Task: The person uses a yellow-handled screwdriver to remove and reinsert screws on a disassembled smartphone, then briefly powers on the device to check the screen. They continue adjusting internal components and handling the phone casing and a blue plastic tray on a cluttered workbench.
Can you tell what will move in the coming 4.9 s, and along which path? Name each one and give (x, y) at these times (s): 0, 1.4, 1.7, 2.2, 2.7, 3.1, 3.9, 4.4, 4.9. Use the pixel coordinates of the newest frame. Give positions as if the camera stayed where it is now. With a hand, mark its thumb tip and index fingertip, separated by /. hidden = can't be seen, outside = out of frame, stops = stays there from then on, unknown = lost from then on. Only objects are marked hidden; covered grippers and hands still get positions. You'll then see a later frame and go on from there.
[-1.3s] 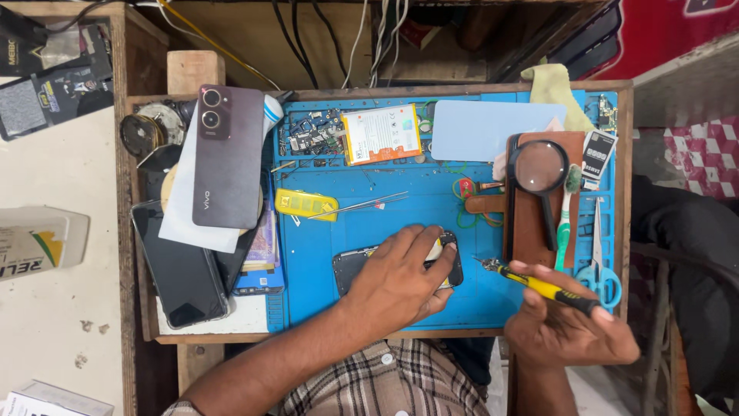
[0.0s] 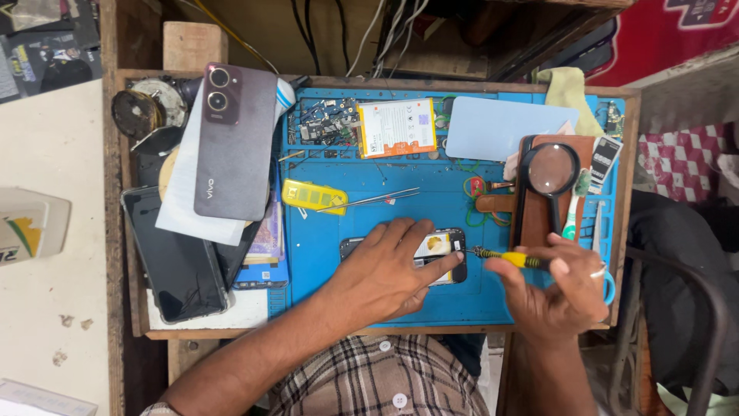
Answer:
yellow and black screwdriver: (514, 259) (513, 259) (513, 255) (593, 271) (578, 270) (545, 261) (539, 259) (540, 265) (542, 272)
left hand: (424, 292)/(458, 254) (411, 295)/(443, 247) (401, 290)/(423, 243) (420, 298)/(443, 252) (419, 286)/(442, 239) (461, 301)/(462, 259) (478, 280)/(476, 266) (472, 273)/(476, 264) (467, 268)/(467, 261)
right hand: (489, 266)/(563, 258) (486, 267)/(554, 255) (482, 263)/(554, 252) (589, 263)/(659, 286) (574, 269)/(640, 286) (551, 266)/(603, 258) (544, 263)/(594, 248) (539, 267)/(594, 267) (541, 272)/(600, 280)

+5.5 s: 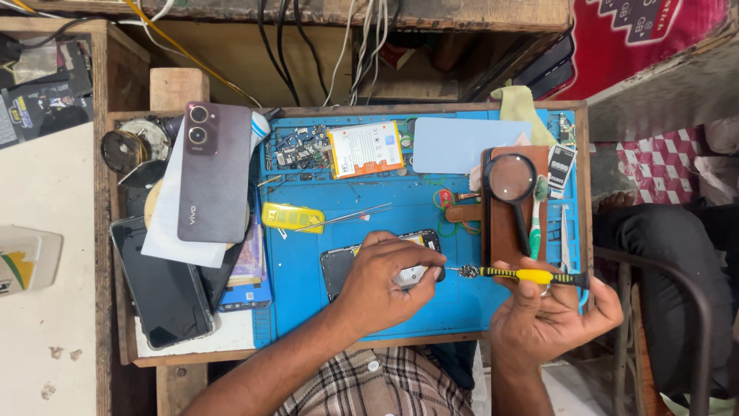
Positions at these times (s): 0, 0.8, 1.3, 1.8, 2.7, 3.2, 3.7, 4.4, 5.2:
yellow and black screwdriver: (528, 275) (526, 280) (525, 283) (532, 290) (477, 294) (481, 290) (481, 282) (500, 292) (496, 285)
left hand: (436, 276)/(439, 264) (439, 275)/(439, 267) (440, 275)/(442, 268) (434, 290)/(441, 261) (422, 290)/(430, 254) (421, 287)/(432, 249) (420, 288)/(429, 244) (354, 332)/(359, 250) (343, 314)/(336, 263)
right hand: (527, 279)/(581, 283) (524, 280)/(577, 291) (526, 280)/(578, 293) (534, 289)/(589, 298) (465, 300)/(515, 302) (467, 299)/(510, 293) (465, 295)/(515, 282) (489, 293)/(545, 299) (491, 286)/(539, 291)

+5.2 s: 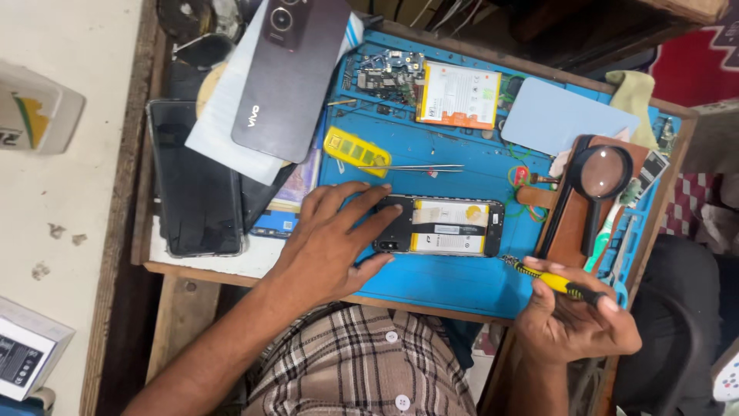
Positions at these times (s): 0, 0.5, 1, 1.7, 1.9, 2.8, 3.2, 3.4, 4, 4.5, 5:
yellow and black screwdriver: (553, 281) (561, 285) (473, 255) (485, 230) (485, 231) (468, 279) (474, 273) (474, 271) (469, 260) (440, 259) (439, 251)
left hand: (384, 266)/(394, 211) (384, 268)/(391, 225) (382, 267)/(392, 237) (402, 262)/(404, 242) (405, 260)/(403, 249) (406, 256)/(403, 242) (407, 256)/(405, 244) (407, 259)/(405, 245) (404, 266)/(408, 201) (400, 267)/(404, 199) (396, 262)/(405, 223)
right hand: (544, 281)/(603, 300) (548, 278)/(620, 303) (459, 256)/(521, 260) (477, 233)/(537, 219) (477, 232)/(537, 218) (456, 275)/(512, 295) (462, 268)/(522, 286) (462, 265)/(522, 283) (457, 258)/(511, 271) (429, 269)/(477, 268) (430, 264)/(469, 242)

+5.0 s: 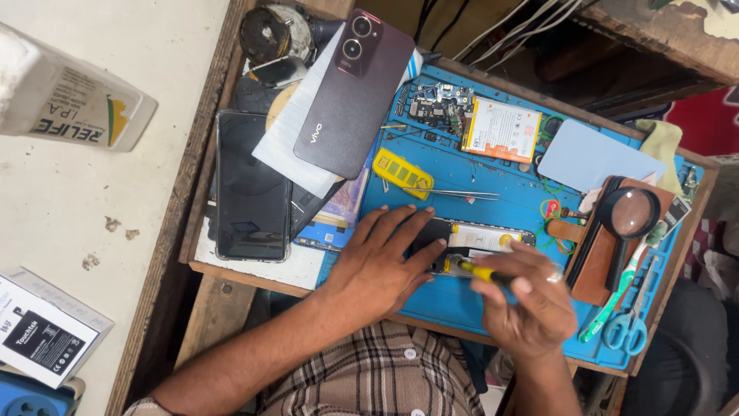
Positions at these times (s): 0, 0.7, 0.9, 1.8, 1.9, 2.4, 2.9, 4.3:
yellow and black screwdriver: (482, 273) (479, 265) (486, 268) (487, 276) (495, 278) (477, 283) (471, 274) (582, 285)
left hand: (428, 281)/(439, 244) (420, 289)/(440, 241) (417, 291)/(437, 236) (417, 286)/(427, 239) (415, 286)/(426, 243) (416, 285)/(431, 244) (417, 286)/(431, 242) (427, 289)/(435, 266)
right hand: (469, 285)/(516, 266) (465, 280)/(515, 264) (472, 276)/(536, 271) (481, 285)/(532, 284) (482, 285)/(539, 291) (483, 296)/(517, 290) (461, 286)/(499, 276) (575, 283)/(646, 291)

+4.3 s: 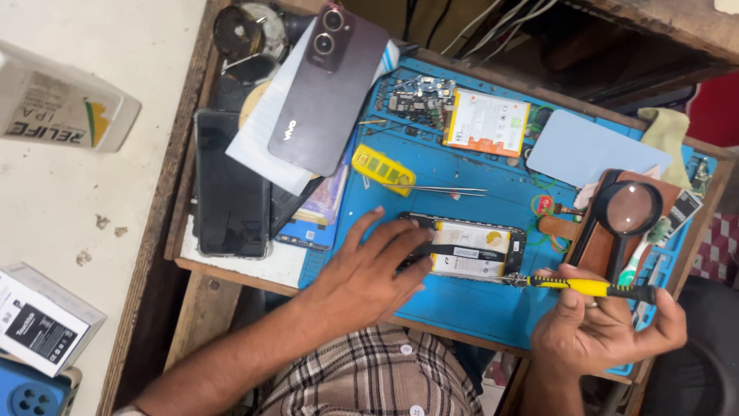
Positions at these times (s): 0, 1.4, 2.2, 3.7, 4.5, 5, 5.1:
yellow and black screwdriver: (580, 285) (521, 277) (529, 267) (561, 261) (549, 256) (565, 248) (566, 248)
black smartphone with exposed battery: (461, 248) (474, 260) (478, 245) (495, 227) stops
left hand: (414, 287)/(423, 263) (425, 295)/(428, 245) (510, 212)/(487, 179) (483, 165)/(507, 166) (467, 162)/(509, 162) (481, 168)/(513, 159) (493, 181)/(509, 153)
right hand: (571, 284)/(648, 293) (477, 299)/(505, 230) (501, 267)/(505, 231) (506, 252)/(534, 222) (487, 269)/(543, 215) (538, 229)/(540, 220) (539, 233)/(536, 222)

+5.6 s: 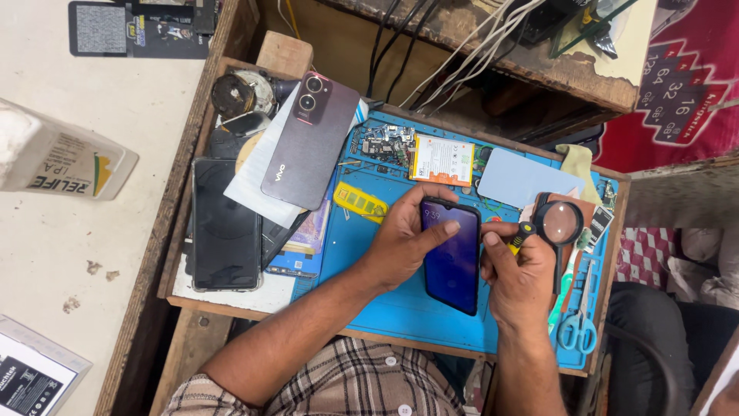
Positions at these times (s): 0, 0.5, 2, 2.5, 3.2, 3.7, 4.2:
yellow and black screwdriver: (516, 243) (514, 245) (519, 248) (517, 251) (495, 251) (501, 254) (500, 269)
black smartphone with exposed battery: (451, 255) (449, 256) (452, 253) (442, 257) (433, 260) (434, 259) (446, 248)
left hand: (456, 226)/(453, 199) (453, 226)/(451, 201) (444, 221)/(461, 205) (450, 232)/(444, 204) (451, 228)/(433, 214) (452, 223)/(433, 212) (418, 194)/(450, 191)
right hand: (490, 232)/(486, 230) (482, 238)/(483, 235) (481, 242)/(491, 236) (490, 246)/(486, 235) (461, 244)/(461, 243) (467, 251)/(467, 239) (459, 259)/(483, 244)

